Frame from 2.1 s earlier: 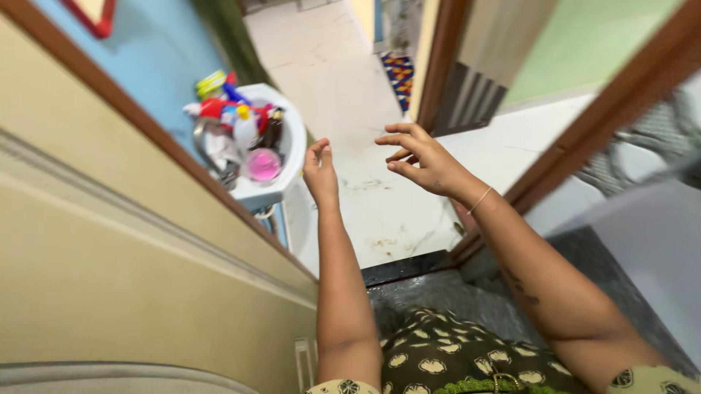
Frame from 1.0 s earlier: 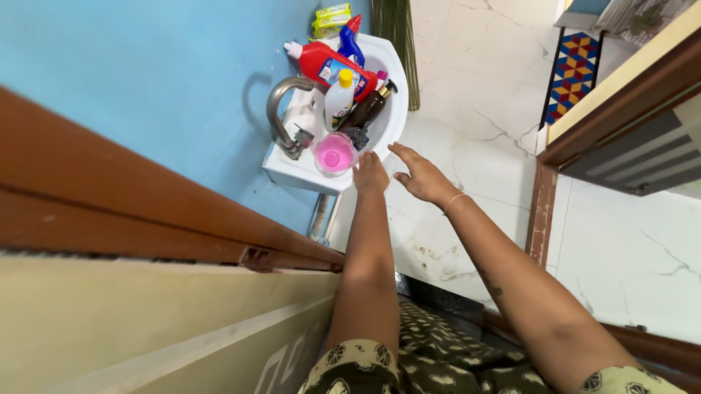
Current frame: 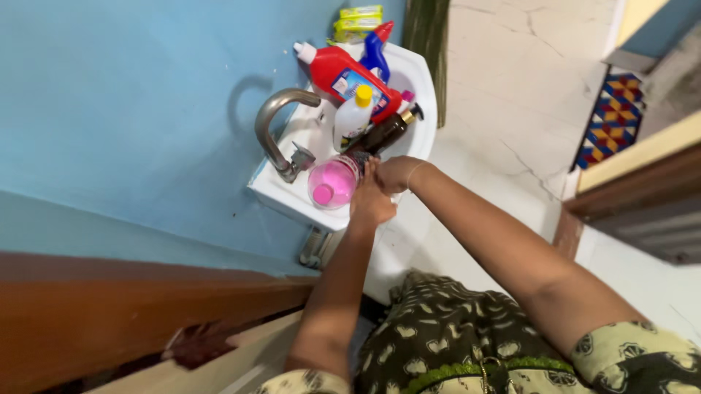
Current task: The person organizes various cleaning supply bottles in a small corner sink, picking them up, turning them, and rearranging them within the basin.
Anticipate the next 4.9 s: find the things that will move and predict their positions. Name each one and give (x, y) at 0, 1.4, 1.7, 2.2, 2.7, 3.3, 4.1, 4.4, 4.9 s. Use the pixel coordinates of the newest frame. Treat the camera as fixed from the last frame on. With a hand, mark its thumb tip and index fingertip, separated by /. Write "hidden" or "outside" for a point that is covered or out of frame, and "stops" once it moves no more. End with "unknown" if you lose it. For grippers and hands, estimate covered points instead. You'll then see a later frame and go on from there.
clear Dr. Care bottle with yellow cap: (352, 118) (352, 118) (352, 118) (352, 118) (350, 97) (336, 129) (329, 131) (327, 129) (301, 123)
pink liquid bottle with pink cap: (333, 182) (306, 173) (304, 169) (315, 159) (322, 160) (316, 200) stops
metal tap handle: (302, 156) (302, 156) (302, 156) (302, 156) (302, 156) (302, 156) (276, 144) (282, 146) hidden
left hand: (393, 204)/(375, 160) (403, 214)/(381, 185) (399, 209)/(372, 187) (404, 197)/(374, 158) (404, 199)/(374, 159) (386, 155)/(382, 153) (309, 148)/(303, 146) (315, 151)/(309, 151) (349, 143)/(330, 120)
right hand: (391, 192)/(392, 187) (391, 174)/(388, 173) (364, 178)/(362, 175) (383, 155)/(377, 155) (394, 127)/(410, 87) (378, 146)/(365, 126) (378, 152)/(369, 124) (376, 149)/(367, 118) (338, 138)/(319, 118)

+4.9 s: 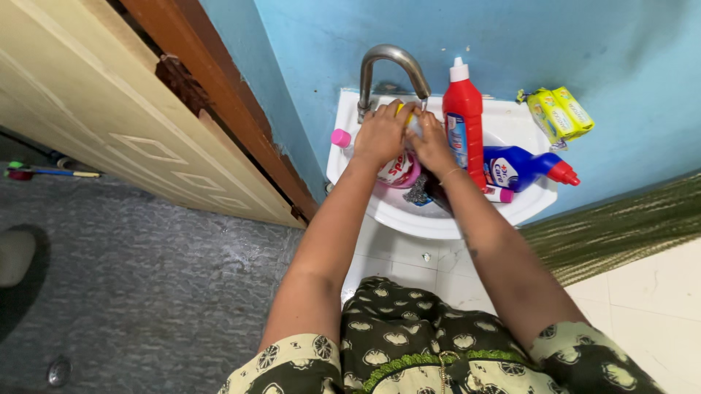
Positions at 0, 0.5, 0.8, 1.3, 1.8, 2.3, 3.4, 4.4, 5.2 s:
clear Dr. Care bottle with yellow cap: (411, 127) (410, 147) (411, 150) (408, 141) (407, 153) (407, 161) (412, 139) (420, 141) (409, 133)
left hand: (406, 134)/(412, 104) (414, 133)/(406, 115) (413, 131)/(406, 120) (405, 129)/(400, 109) (410, 144)/(406, 143) (413, 166)/(401, 131) (424, 142)/(398, 125) (422, 124)/(409, 120) (365, 121)/(358, 118)
right hand: (407, 131)/(412, 106) (422, 126)/(413, 128) (422, 126)/(413, 133) (407, 158)/(416, 127) (424, 148)/(416, 135) (418, 142)/(408, 138) (423, 179)/(428, 145) (419, 183)/(424, 154) (420, 184)/(428, 152)

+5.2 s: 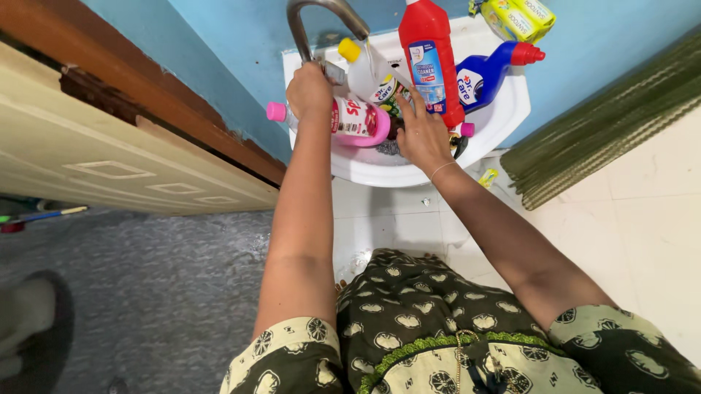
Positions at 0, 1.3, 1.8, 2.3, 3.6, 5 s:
clear Dr. Care bottle with yellow cap: (376, 80) (366, 77) (382, 94) (414, 92) (450, 117) (445, 106)
red cleaner bottle with white cap: (429, 60) (429, 60) (429, 60) (429, 60) (390, 68) (427, 51)
pink liquid bottle with pink cap: (345, 119) (320, 110) (323, 111) (347, 105) stops
metal tap handle: (331, 73) (349, 61) stops
left hand: (328, 78)/(320, 78) (374, 139)/(369, 118) (379, 137)/(360, 104) (399, 153)/(376, 102) (408, 148)/(401, 117) (400, 130)/(392, 115)
right hand: (401, 133)/(401, 96) (371, 77)/(381, 40) (364, 95)/(378, 74) (442, 40)/(462, 12) (426, 104)/(431, 103) (398, 125)/(401, 105)

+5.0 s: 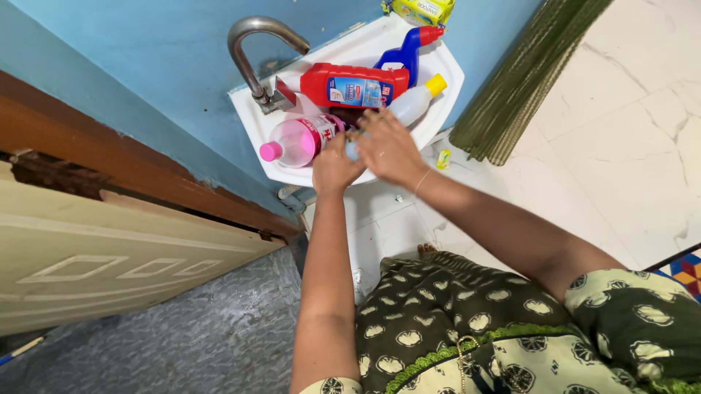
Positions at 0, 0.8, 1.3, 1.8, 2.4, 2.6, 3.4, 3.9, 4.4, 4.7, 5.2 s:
clear Dr. Care bottle with yellow cap: (396, 114) (389, 127) (387, 134) (405, 119) (407, 113) (411, 106) (403, 123) (393, 112) (389, 117) (395, 115) (395, 128)
left hand: (362, 148)/(350, 136) (338, 131)/(330, 125) (349, 132)/(336, 133) (357, 126)/(347, 133) (385, 130)/(361, 119) (387, 145)/(370, 118) (371, 153)/(361, 123) (372, 151)/(349, 134) (370, 147)/(344, 131) (362, 156)/(342, 129) (364, 160)/(353, 129)
right hand: (358, 146)/(355, 125) (353, 151)/(350, 116) (395, 125)/(398, 95) (365, 146)/(371, 112) (422, 97)/(440, 67) (385, 142)/(388, 107) (406, 97)/(415, 104) (365, 118)/(366, 116) (382, 104)/(381, 100) (351, 155)/(345, 129) (417, 99)/(420, 106)

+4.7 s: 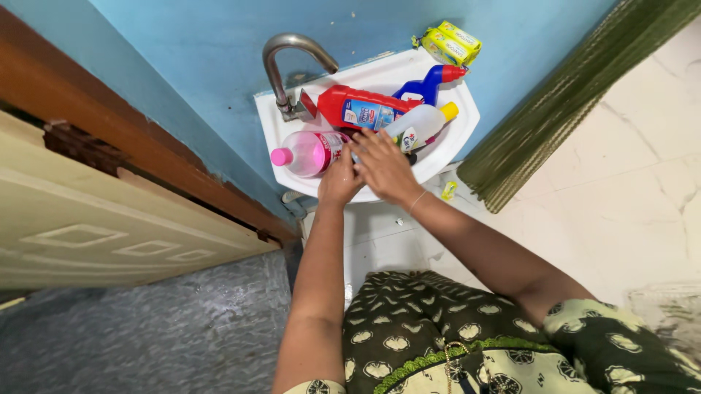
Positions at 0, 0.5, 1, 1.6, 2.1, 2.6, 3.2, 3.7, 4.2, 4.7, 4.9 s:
clear Dr. Care bottle with yellow cap: (401, 136) (400, 148) (404, 148) (392, 141) (388, 132) (391, 143) (389, 136) (393, 130) (392, 126) (411, 123) (418, 129)
left hand: (365, 170)/(350, 143) (367, 174)/(360, 143) (368, 177)/(360, 144) (355, 148)/(350, 140) (340, 142)/(337, 130) (349, 148)/(345, 136) (336, 148)/(338, 136) (345, 147)/(343, 139) (345, 143)/(347, 139) (398, 159)/(365, 137) (415, 172)/(386, 152)
right hand: (356, 167)/(353, 142) (423, 123)/(425, 130) (369, 168)/(371, 144) (433, 115)/(432, 99) (350, 181)/(348, 144) (406, 121)/(416, 113) (442, 97)/(432, 101) (451, 68)/(455, 64) (428, 62)/(435, 57) (453, 44)/(459, 40) (438, 55)/(447, 47)

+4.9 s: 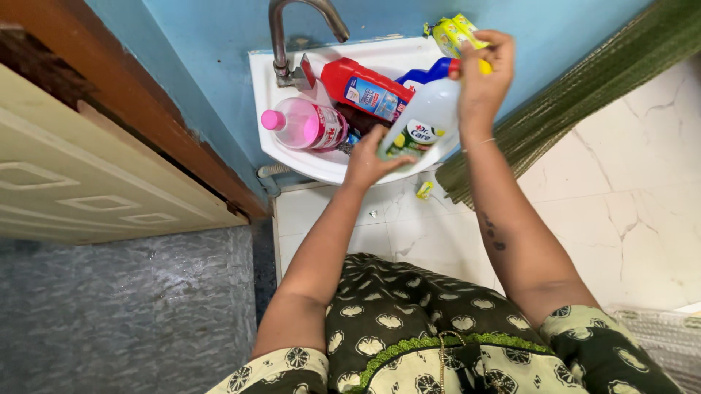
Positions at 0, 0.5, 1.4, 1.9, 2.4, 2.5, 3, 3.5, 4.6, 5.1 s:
clear Dr. Care bottle with yellow cap: (428, 116) (376, 103) (365, 109) (365, 112) (368, 104) (375, 102) (379, 85) (363, 106) (365, 128) (377, 128)
left hand: (416, 161)/(389, 136) (396, 148)/(368, 120) (351, 122)/(341, 110) (349, 124)/(340, 110) (350, 123)/(346, 107) (353, 121)/(351, 108) (364, 121)/(355, 100) (358, 115)/(358, 105) (348, 135)/(345, 118) (377, 139)/(363, 112)
right hand: (467, 43)/(477, 36) (359, 122)/(370, 74) (364, 137)/(361, 104) (346, 72)/(357, 31) (346, 159)/(349, 117) (350, 152)/(364, 110) (383, 141)/(405, 88) (368, 138)/(365, 105) (346, 162)/(343, 119) (391, 137)/(387, 99)

